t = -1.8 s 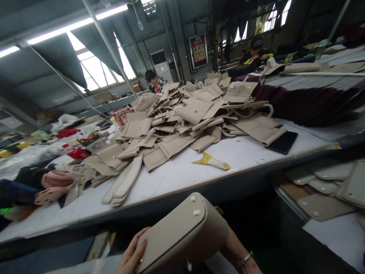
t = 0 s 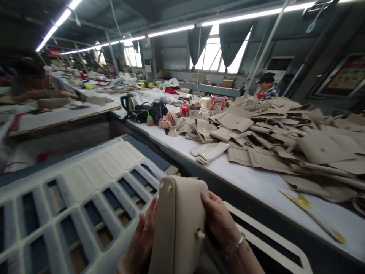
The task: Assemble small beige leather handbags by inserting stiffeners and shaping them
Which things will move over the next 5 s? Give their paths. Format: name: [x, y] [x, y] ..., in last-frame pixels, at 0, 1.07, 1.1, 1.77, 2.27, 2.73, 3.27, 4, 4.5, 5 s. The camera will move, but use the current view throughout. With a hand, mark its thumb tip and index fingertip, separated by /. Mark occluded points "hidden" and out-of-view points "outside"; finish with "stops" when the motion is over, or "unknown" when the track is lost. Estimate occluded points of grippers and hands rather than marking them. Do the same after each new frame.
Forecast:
beige handbag with studded base: [180, 225] [185, 245] [185, 244] [183, 256] [173, 254] [183, 261] [179, 246] [187, 239] [183, 239] [179, 240]
right hand: [198, 197]/[192, 195] [195, 221]/[190, 214] [195, 221]/[190, 215] [197, 214]/[188, 217] [200, 267]/[195, 255] [196, 225]/[198, 216] [195, 217]/[191, 212] [201, 217]/[200, 208] unknown

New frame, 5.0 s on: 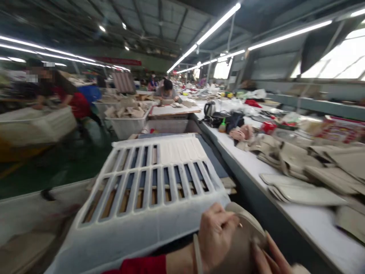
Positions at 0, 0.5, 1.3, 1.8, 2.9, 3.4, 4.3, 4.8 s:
beige handbag with studded base: [242, 244] [240, 266] outside outside [151, 243] hidden hidden hidden
beige leather handbag shell: [352, 221] [352, 221] [352, 221] [352, 221] [352, 221] [352, 221] outside outside
left hand: [240, 221]/[246, 234] [254, 237]/[254, 214] [256, 256]/[266, 229] [257, 247]/[264, 235] [138, 200]/[142, 192] unknown

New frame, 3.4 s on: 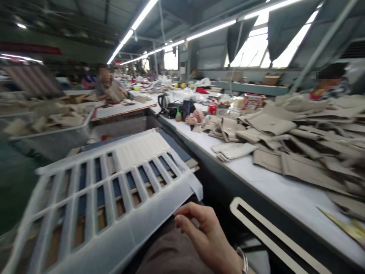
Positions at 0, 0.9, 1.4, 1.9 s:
beige leather handbag shell: [305, 170] [309, 165] [332, 158] [358, 189]
right hand: [180, 216]/[177, 224] [297, 174]/[301, 172] [348, 157]/[343, 162] outside

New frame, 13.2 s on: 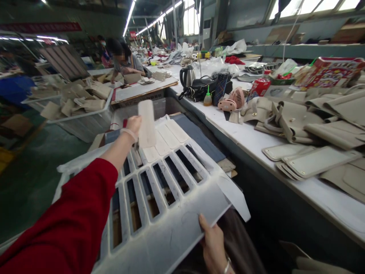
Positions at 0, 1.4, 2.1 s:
cream oblong stiffener: [147, 124] hidden outside

